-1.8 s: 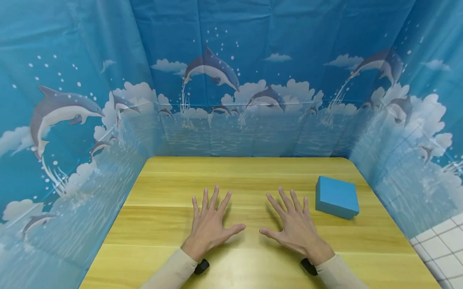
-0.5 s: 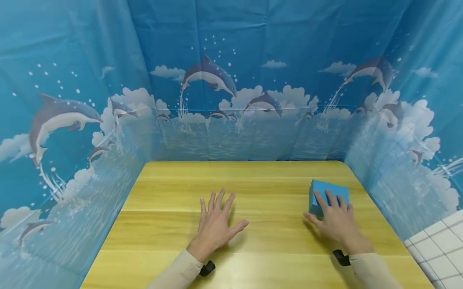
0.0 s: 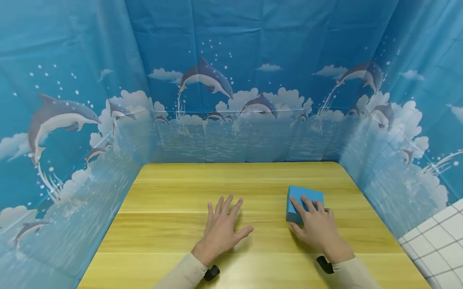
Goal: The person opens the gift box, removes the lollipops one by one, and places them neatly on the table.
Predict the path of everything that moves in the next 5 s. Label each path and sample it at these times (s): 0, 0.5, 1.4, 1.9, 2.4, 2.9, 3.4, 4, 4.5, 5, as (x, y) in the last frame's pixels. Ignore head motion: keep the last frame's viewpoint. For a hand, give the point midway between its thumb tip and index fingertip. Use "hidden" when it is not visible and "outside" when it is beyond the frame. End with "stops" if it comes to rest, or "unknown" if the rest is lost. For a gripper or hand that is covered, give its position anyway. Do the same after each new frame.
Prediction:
blue gift box lid: (305, 201) (284, 206) (263, 210) (253, 214) (246, 216) (247, 215) (246, 215) (247, 215) (247, 213) (244, 209)
blue gift box base: (304, 209) (283, 214) (263, 218) (252, 222) (246, 223) stops
left hand: (254, 212) (262, 215) (261, 216) (249, 219) (242, 221) (242, 220) (242, 220) (242, 219) (242, 217) (239, 213)
right hand: (296, 211) (287, 214) (267, 221) (264, 218) (261, 216) (262, 217) (261, 217) (262, 216) (262, 215) (261, 209)

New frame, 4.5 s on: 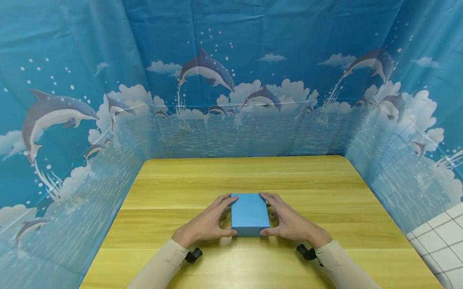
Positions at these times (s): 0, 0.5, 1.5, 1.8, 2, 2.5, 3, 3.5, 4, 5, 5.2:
blue gift box lid: (250, 210) (247, 207) (235, 195) (230, 191) (228, 189) (218, 186) (209, 184) (202, 190) (199, 195) (199, 200) (199, 200)
left hand: (245, 214) (242, 209) (227, 193) (222, 186) (221, 185) (212, 181) (205, 181) (199, 189) (194, 200) (217, 203) (229, 205)
right hand: (266, 211) (264, 206) (254, 188) (250, 186) (248, 186) (240, 184) (233, 186) (224, 194) (219, 203) (225, 200) (233, 198)

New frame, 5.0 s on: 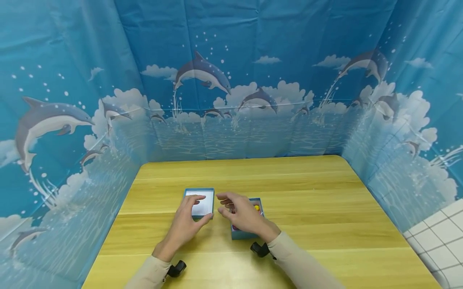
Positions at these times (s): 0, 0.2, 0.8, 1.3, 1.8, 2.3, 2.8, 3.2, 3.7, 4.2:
blue lollipop: (237, 217) (237, 217) (237, 217) (237, 217) (238, 221) (238, 223) (239, 217) (242, 210) (250, 204) (257, 197)
left hand: (216, 206) (227, 208) (247, 212) stops
right hand: (224, 202) (231, 200) (243, 212) (243, 221) (245, 223) (245, 224) (243, 217) (247, 211) (254, 205) (262, 199)

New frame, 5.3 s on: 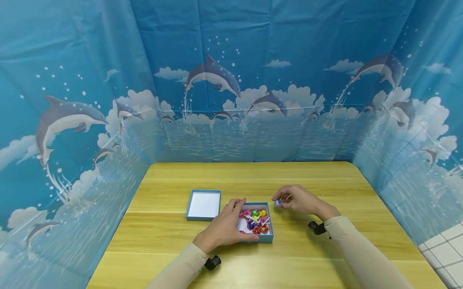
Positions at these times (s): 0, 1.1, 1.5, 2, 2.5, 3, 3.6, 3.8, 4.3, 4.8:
right hand: (282, 203) (282, 204) (282, 204) (280, 203) (271, 204) (257, 217) (250, 231) (251, 232) (252, 233) (249, 228)

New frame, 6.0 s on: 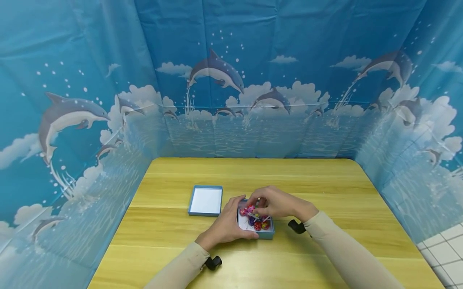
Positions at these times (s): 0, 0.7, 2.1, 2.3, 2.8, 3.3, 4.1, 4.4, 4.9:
pink lollipop: (250, 209) (259, 207) (273, 200) (275, 200) (278, 202) (281, 205) (281, 210) stops
right hand: (256, 210) (264, 210) (278, 202) (280, 201) (284, 203) (286, 205) (287, 210) stops

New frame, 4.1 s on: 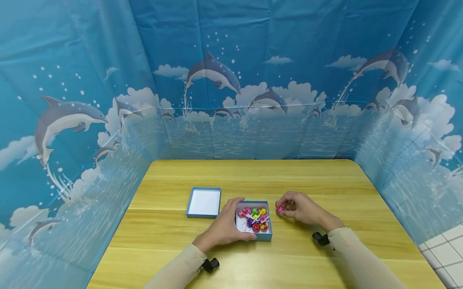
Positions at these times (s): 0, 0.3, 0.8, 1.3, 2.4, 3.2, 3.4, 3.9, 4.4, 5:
right hand: (286, 210) (285, 211) (285, 210) (286, 209) (279, 207) (261, 211) (257, 212) (249, 214) (248, 219) (249, 225)

